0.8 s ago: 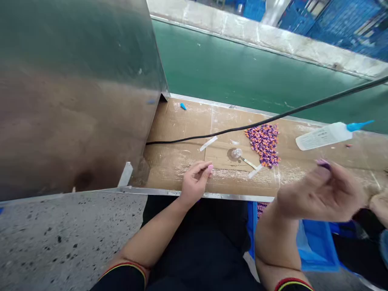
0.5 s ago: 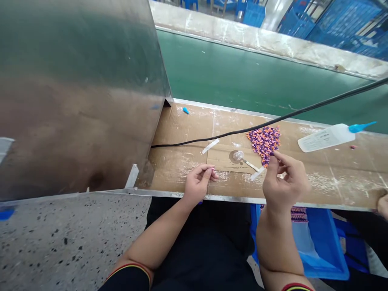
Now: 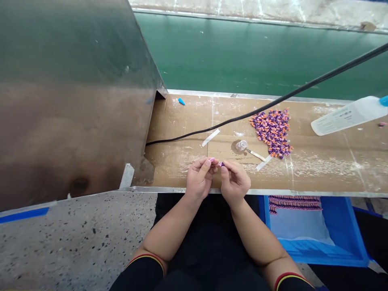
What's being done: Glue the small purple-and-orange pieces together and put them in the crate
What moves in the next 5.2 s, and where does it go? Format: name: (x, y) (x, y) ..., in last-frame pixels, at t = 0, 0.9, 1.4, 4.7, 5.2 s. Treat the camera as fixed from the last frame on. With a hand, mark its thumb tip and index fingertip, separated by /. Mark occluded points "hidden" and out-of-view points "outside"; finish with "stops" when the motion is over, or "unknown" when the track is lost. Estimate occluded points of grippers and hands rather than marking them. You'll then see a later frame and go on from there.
small pink round piece: (212, 161) (216, 163) (220, 162) hidden hidden

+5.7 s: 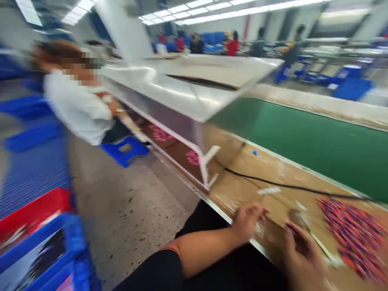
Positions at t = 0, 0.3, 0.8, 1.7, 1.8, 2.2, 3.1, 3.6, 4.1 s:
small purple-and-orange piece: hidden hidden (306, 250) outside outside outside hidden hidden hidden
small pink round piece: hidden hidden (305, 249) outside outside outside hidden hidden hidden
left hand: (260, 208)/(267, 217) (263, 202)/(265, 207) (265, 203)/(267, 210) (279, 213)/(271, 214) (280, 215)/(272, 214) (282, 216)/(274, 215) (281, 214)/(279, 216) (282, 216)/(277, 218) (284, 220)/(277, 219)

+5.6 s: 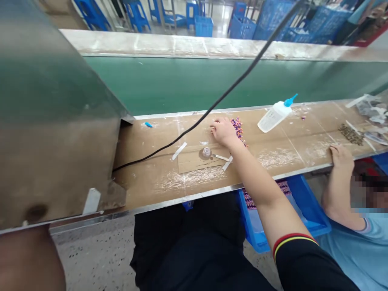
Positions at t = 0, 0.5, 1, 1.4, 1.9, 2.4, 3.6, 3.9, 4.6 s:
small purple-and-orange piece: hidden hidden (216, 146) (212, 146) (210, 149) (211, 146) (197, 170) (195, 170) (190, 170)
small pink round piece: hidden hidden (140, 215) (176, 171) (178, 173) (177, 172) (187, 167) (186, 167) (188, 171)
right hand: (213, 128)/(211, 128) (213, 124)/(209, 124) (212, 148)/(215, 148) (209, 148)/(210, 149) (208, 151)/(207, 153) (215, 146)/(213, 145) (194, 169)/(198, 170) (194, 171)/(194, 171) (192, 172)/(189, 172)

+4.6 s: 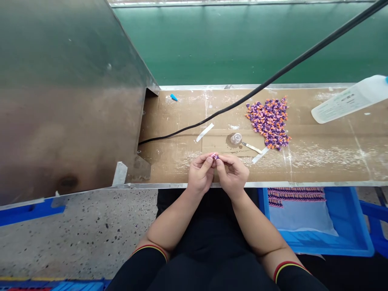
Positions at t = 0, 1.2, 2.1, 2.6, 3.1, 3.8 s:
small purple-and-orange piece: (216, 157) (220, 156) (219, 164) (212, 192) (215, 194) (239, 168)
small pink round piece: (214, 157) (218, 156) (217, 164) (209, 190) (212, 192) (238, 168)
left hand: (212, 158)/(213, 155) (218, 158)/(218, 156) (210, 175)/(214, 165) (200, 200)/(208, 191) (203, 203)/(211, 194) (187, 164)/(193, 161)
right hand: (218, 160)/(215, 159) (221, 158)/(219, 158) (220, 168)/(219, 166) (213, 197)/(215, 194) (215, 199)/(215, 196) (248, 168)/(234, 159)

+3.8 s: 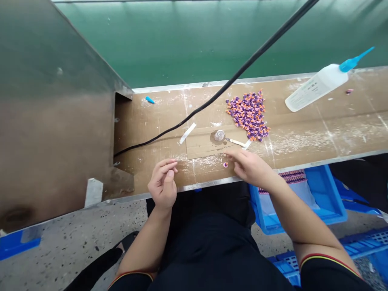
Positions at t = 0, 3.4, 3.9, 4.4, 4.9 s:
small purple-and-orange piece: hidden (219, 132) (237, 122) (216, 139) (197, 162)
small pink round piece: hidden hidden (169, 166) (187, 163) (189, 161)
right hand: (234, 163)/(220, 156) (222, 133)/(219, 135) (232, 130)/(228, 128) (216, 144)/(213, 141) (199, 165)/(197, 163)

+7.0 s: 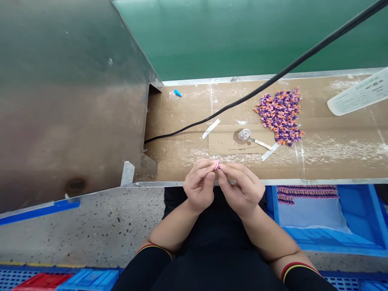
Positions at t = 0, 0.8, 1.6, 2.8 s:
small purple-and-orange piece: (218, 167) (220, 168) (218, 168) (238, 156)
small pink round piece: (216, 166) (218, 166) (216, 167) (236, 157)
left hand: (212, 173)/(218, 167) (210, 186)/(217, 168) (208, 186)/(216, 169) (193, 168)/(199, 158)
right hand: (220, 170)/(217, 168) (221, 171)/(219, 170) (220, 171)/(217, 170) (240, 159)/(234, 160)

